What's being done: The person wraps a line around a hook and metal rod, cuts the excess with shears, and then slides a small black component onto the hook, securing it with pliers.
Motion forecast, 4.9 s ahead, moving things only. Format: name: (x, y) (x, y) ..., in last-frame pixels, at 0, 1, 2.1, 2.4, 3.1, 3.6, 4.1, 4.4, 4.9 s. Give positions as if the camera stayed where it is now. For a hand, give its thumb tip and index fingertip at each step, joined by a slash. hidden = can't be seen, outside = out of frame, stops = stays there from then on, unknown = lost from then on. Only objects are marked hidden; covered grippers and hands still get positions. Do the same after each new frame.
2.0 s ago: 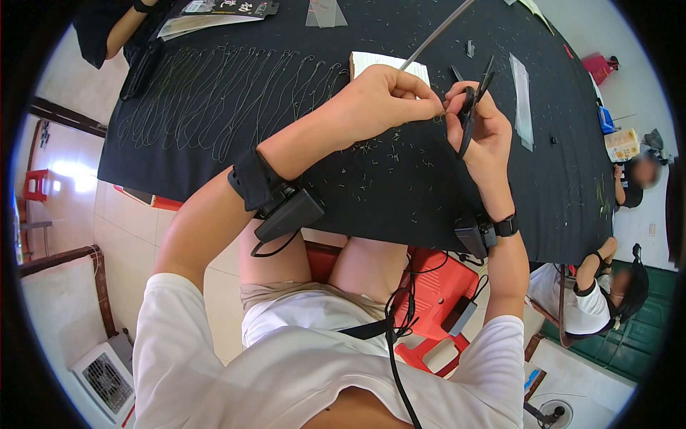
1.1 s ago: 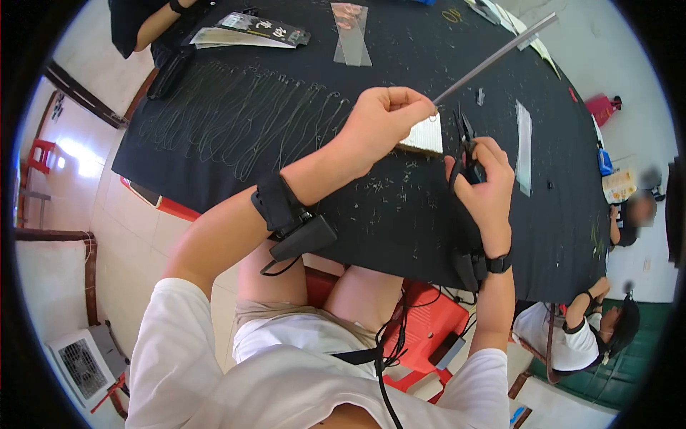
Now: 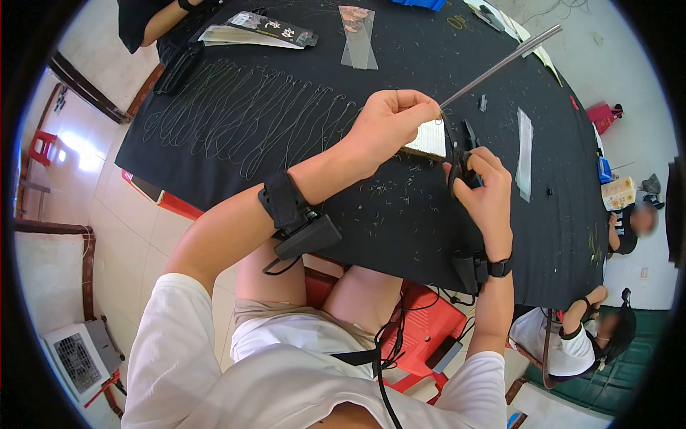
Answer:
black scissors: (454, 151) (454, 153) (454, 154) (469, 157) (448, 154) (444, 161) (448, 166) (448, 166) (454, 158)
small fishing hook with thin line: (442, 113) (441, 113) (439, 113) (435, 117) (445, 122) (451, 151) (455, 157) (455, 159) (447, 154)
left hand: (435, 110)/(443, 115) (439, 112)/(440, 115) (436, 111)/(437, 112) (434, 116)/(432, 119) (441, 117)/(441, 120) (448, 147)/(449, 151) (449, 156)/(445, 158) (448, 158)/(445, 158) (445, 148)/(444, 151)
right hand: (451, 171)/(471, 175) (449, 172)/(470, 178) (451, 172)/(469, 177) (455, 169)/(475, 175) (446, 174)/(463, 176) (452, 175)/(462, 164) (466, 165)/(469, 155) (462, 165)/(466, 158) (455, 170)/(462, 158)

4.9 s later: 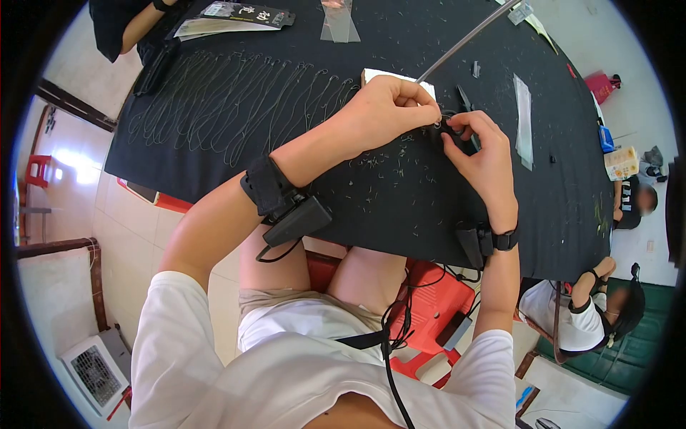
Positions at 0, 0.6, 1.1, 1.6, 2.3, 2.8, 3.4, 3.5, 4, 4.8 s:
black scissors: (448, 125) (464, 111) (470, 109) (461, 110) (461, 110) (461, 109) (461, 109) (460, 109) (462, 107) (437, 146)
small fishing hook with thin line: (439, 121) (416, 67) (434, 84) (435, 77) (434, 76) (432, 79) (431, 80) (431, 79) (431, 78) (440, 139)
left hand: (436, 114)/(436, 118) (412, 63)/(416, 65) (429, 79)/(432, 83) (426, 72)/(433, 77) (428, 73)/(436, 76) (428, 74)/(435, 78) (425, 70)/(431, 77) (425, 70)/(431, 76) (424, 69)/(432, 76) (436, 132)/(436, 134)
right hand: (449, 138)/(456, 125) (459, 127)/(471, 119) (460, 136)/(472, 114) (463, 140)/(472, 117) (465, 138)/(475, 117) (469, 137)/(479, 115) (471, 135)/(481, 114) (472, 135)/(481, 114) (472, 132)/(482, 114) (452, 143)/(456, 134)

